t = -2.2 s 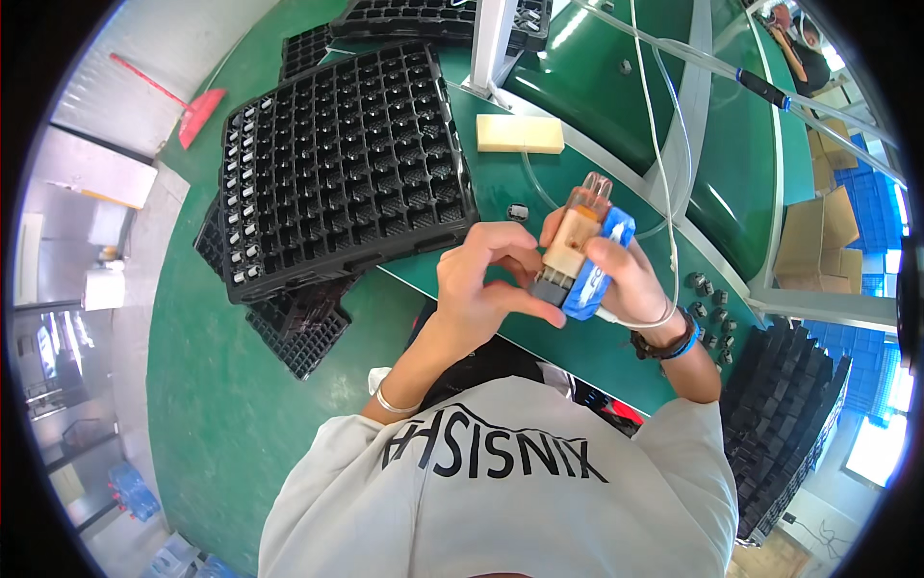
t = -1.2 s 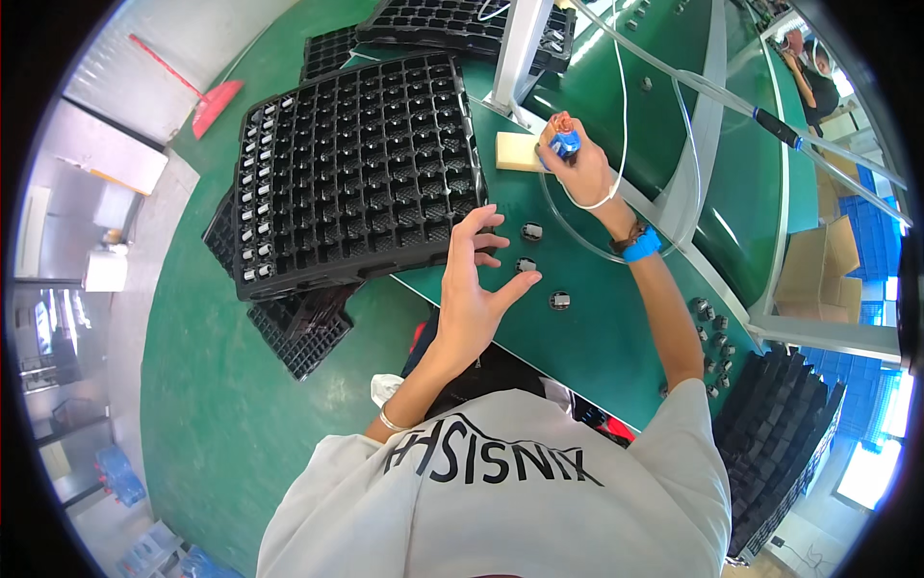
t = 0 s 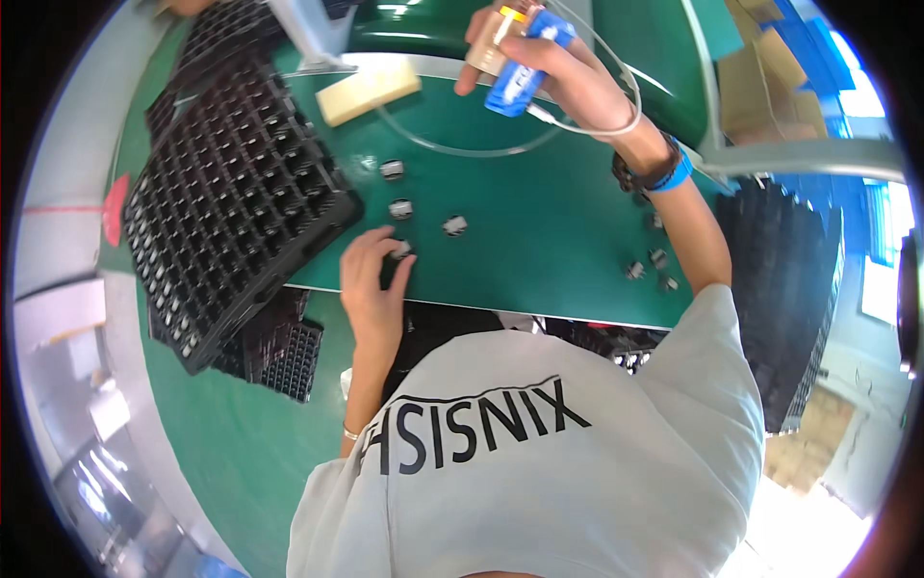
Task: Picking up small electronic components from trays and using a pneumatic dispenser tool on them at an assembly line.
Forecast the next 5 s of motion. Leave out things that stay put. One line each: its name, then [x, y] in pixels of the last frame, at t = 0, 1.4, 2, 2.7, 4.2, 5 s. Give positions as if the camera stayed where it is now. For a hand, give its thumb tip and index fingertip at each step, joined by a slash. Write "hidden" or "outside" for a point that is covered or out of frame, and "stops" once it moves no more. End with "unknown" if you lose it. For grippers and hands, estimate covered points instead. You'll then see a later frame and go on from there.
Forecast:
blue and amber pneumatic tool: [515, 55] [399, 173] [416, 182] [414, 76] [380, 68] [427, 13]
small black plug component: hidden [382, 239] [398, 234] [384, 111] hidden hidden
small black plug component: [391, 171] [391, 171] [391, 171] [391, 171] [402, 167] [368, 221]
left hand: [406, 262]/[392, 244] [391, 254]/[365, 217] [404, 245]/[376, 220] [405, 231]/[326, 204] [405, 180]/[405, 160] [363, 219]/[368, 200]
right hand: [497, 49]/[474, 47] [392, 139]/[359, 167] [413, 158]/[377, 181] [403, 89]/[391, 81] [368, 88]/[375, 55] [408, 24]/[421, 6]

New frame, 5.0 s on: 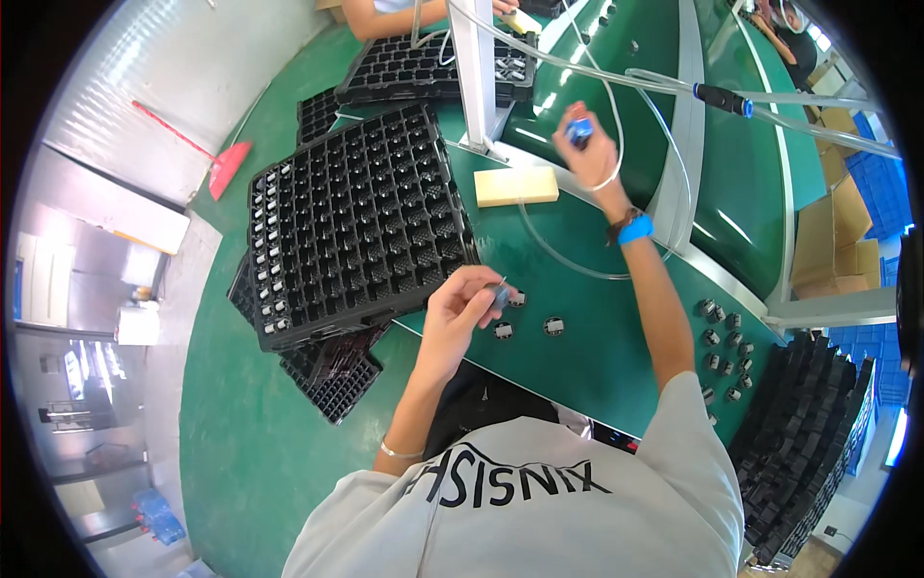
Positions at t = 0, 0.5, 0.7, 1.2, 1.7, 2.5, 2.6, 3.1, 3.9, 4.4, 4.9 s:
blue and amber pneumatic tool: [579, 129] [628, 101] [590, 172] [570, 243] [561, 161] [532, 164] [532, 163] [531, 162] [531, 161] [540, 163] [518, 151]
small black plug component: [497, 295] [544, 273] [544, 269] [542, 281] [541, 178] hidden hidden hidden hidden hidden hidden
left hand: [492, 292]/[501, 278] [540, 288]/[545, 263] [539, 283]/[542, 255] [537, 296]/[535, 269] [486, 270]/[460, 238] [484, 285]/[476, 264] [491, 287]/[485, 268] [498, 295]/[493, 276] [506, 299]/[505, 282] [545, 325]/[549, 309] [709, 326]/[721, 295]
right hand: [562, 133]/[575, 120] [607, 105]/[619, 101] [593, 156]/[573, 158] [571, 232]/[541, 235] [553, 164]/[552, 146] [522, 178]/[533, 164] [520, 176]/[531, 163] [519, 175]/[531, 159] [520, 175]/[532, 160] [521, 177]/[532, 153] [513, 173]/[525, 154]

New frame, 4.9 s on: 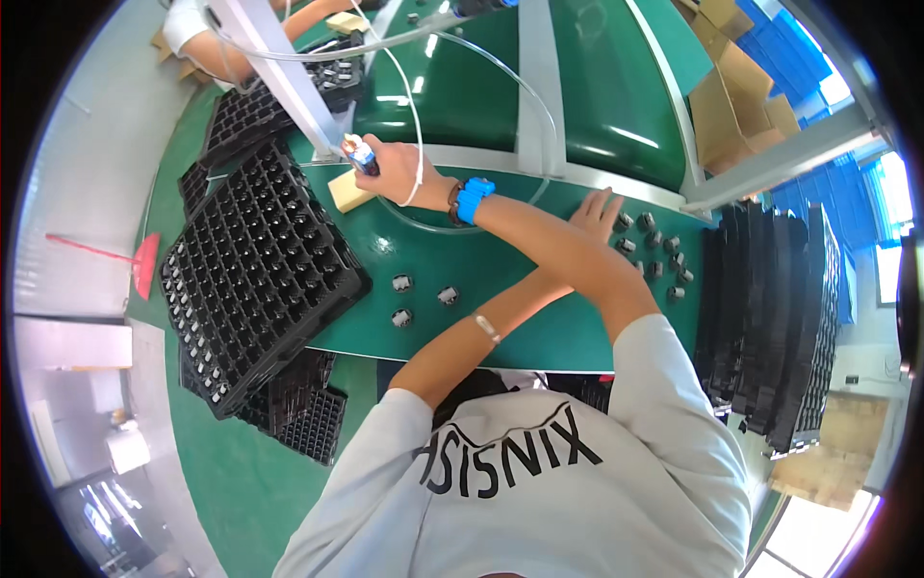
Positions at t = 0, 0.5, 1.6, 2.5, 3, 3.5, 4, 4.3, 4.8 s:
blue and amber pneumatic tool: [360, 153] [443, 58] [403, 259] [383, 154] [376, 157] [376, 232] [431, 153] [487, 149] [377, 249]
small black plug component: hidden [548, 313] [405, 305] hidden hidden hidden [376, 246] stops
small black plug component: hidden hidden hidden hidden hidden hidden hidden [513, 257] [368, 305]
left hand: [620, 239]/[620, 204] [560, 319]/[554, 303] [408, 323]/[384, 298] [378, 311]/[339, 286] [402, 304]/[383, 283] [457, 314]/[451, 296] [628, 257]/[632, 245] [528, 271]/[522, 245] [376, 313]/[351, 297]
right hand: [362, 175]/[368, 152] [425, 69]/[440, 59] [393, 236]/[375, 257] [373, 172]/[378, 149] [368, 174]/[374, 154] [379, 250]/[364, 224] [419, 178]/[408, 164] [470, 143]/[455, 148] [366, 237]/[345, 250]

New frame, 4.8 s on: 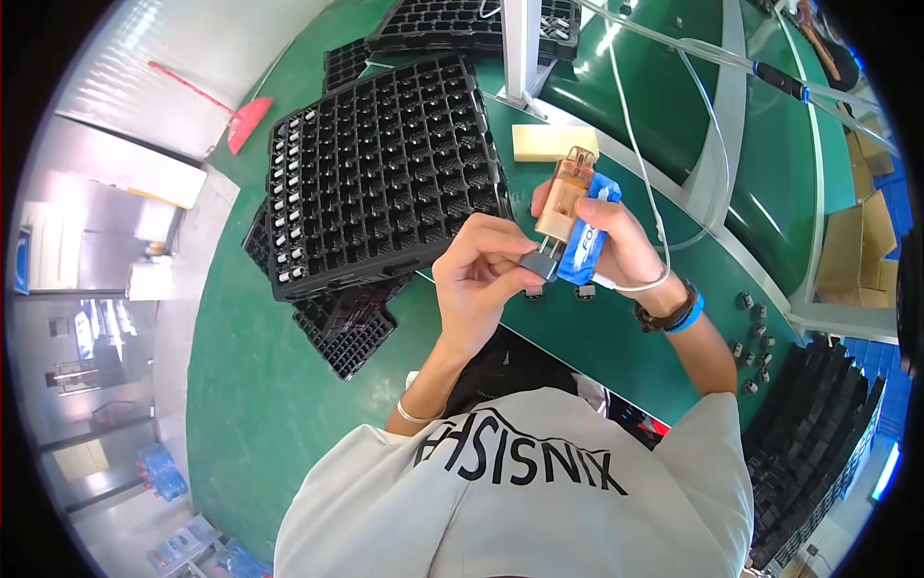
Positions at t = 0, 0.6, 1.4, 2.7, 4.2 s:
blue and amber pneumatic tool: [577, 215] [578, 229] [575, 124] [698, 158] [582, 186]
small black plug component: [539, 263] [548, 271] hidden hidden [583, 249]
left hand: [542, 275]/[525, 247] [566, 295]/[530, 250] [537, 273]/[510, 239] [622, 280]/[634, 257] [465, 231]/[490, 238]
right hand: [582, 200]/[535, 197] [586, 206]/[545, 198] [559, 137]/[569, 115] [701, 139]/[699, 128] [584, 170]/[554, 171]

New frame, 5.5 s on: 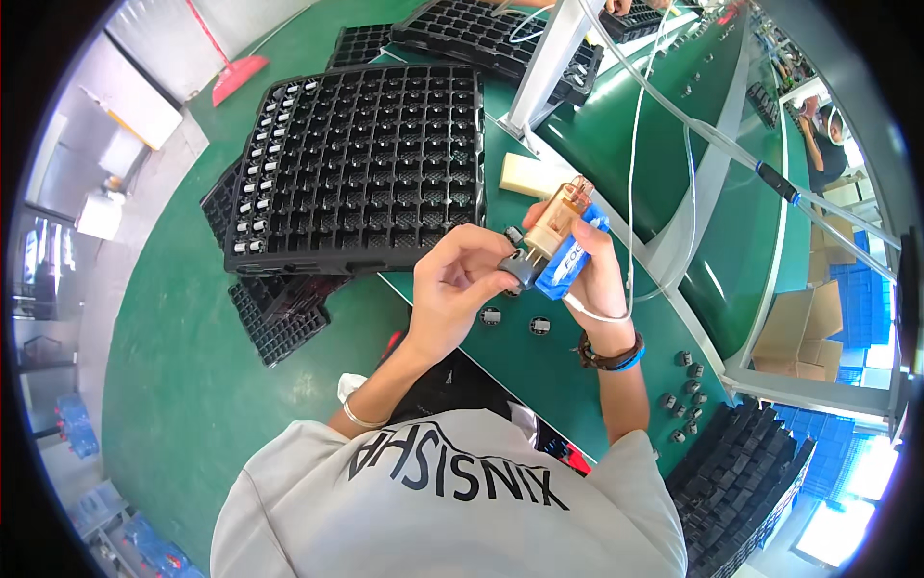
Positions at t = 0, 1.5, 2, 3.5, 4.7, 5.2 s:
blue and amber pneumatic tool: [566, 238] [568, 166] [571, 166] [619, 201] [664, 223] [557, 250]
small black plug component: [518, 269] hidden hidden [531, 246] [576, 343] [576, 343]
left hand: [514, 282]/[504, 250] [502, 278]/[489, 240] [503, 283]/[498, 261] [536, 274]/[543, 244] [611, 384]/[624, 371] [506, 298]/[510, 267]
right hand: [582, 216]/[534, 208] [550, 174]/[563, 158] [552, 169]/[568, 165] [616, 199]/[588, 180] [680, 207]/[658, 198] [577, 233]/[528, 221]

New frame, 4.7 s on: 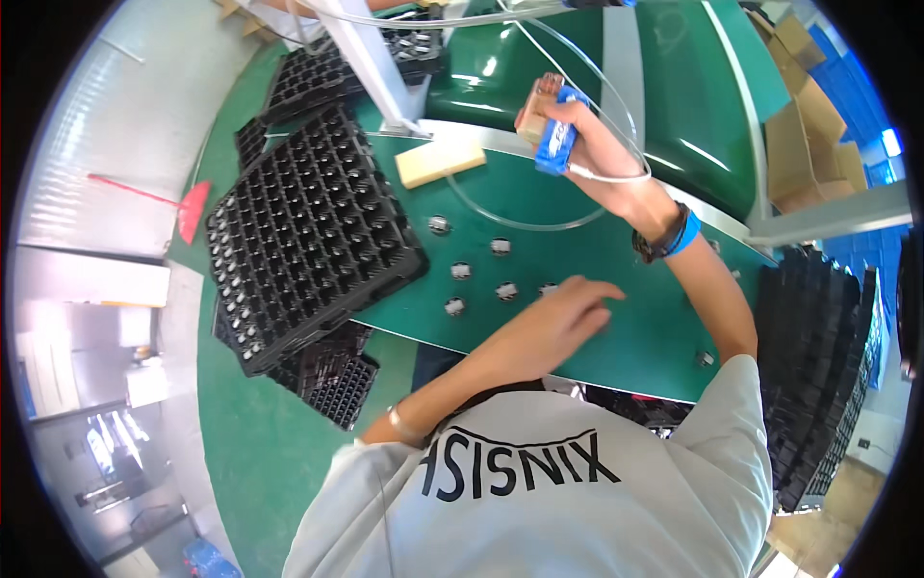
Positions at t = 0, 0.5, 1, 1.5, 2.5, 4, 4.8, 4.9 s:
blue and amber pneumatic tool: [552, 124] [447, 224] [471, 231] [461, 131] [450, 132] [450, 145] stops
small black plug component: hidden [421, 282] [446, 282] [448, 151] hidden hidden hidden hidden
left hand: [602, 315]/[613, 295] [424, 294]/[408, 266] [460, 297]/[424, 263] [427, 284]/[387, 256] [442, 295]/[422, 271] [441, 297]/[417, 259] [178, 186]/[129, 113] [169, 217]/[122, 145]
right hand: [554, 98]/[531, 104] [446, 200]/[413, 212] [469, 220]/[436, 225] [451, 139]/[455, 113] [441, 146]/[448, 123] [443, 157]/[449, 139] stops

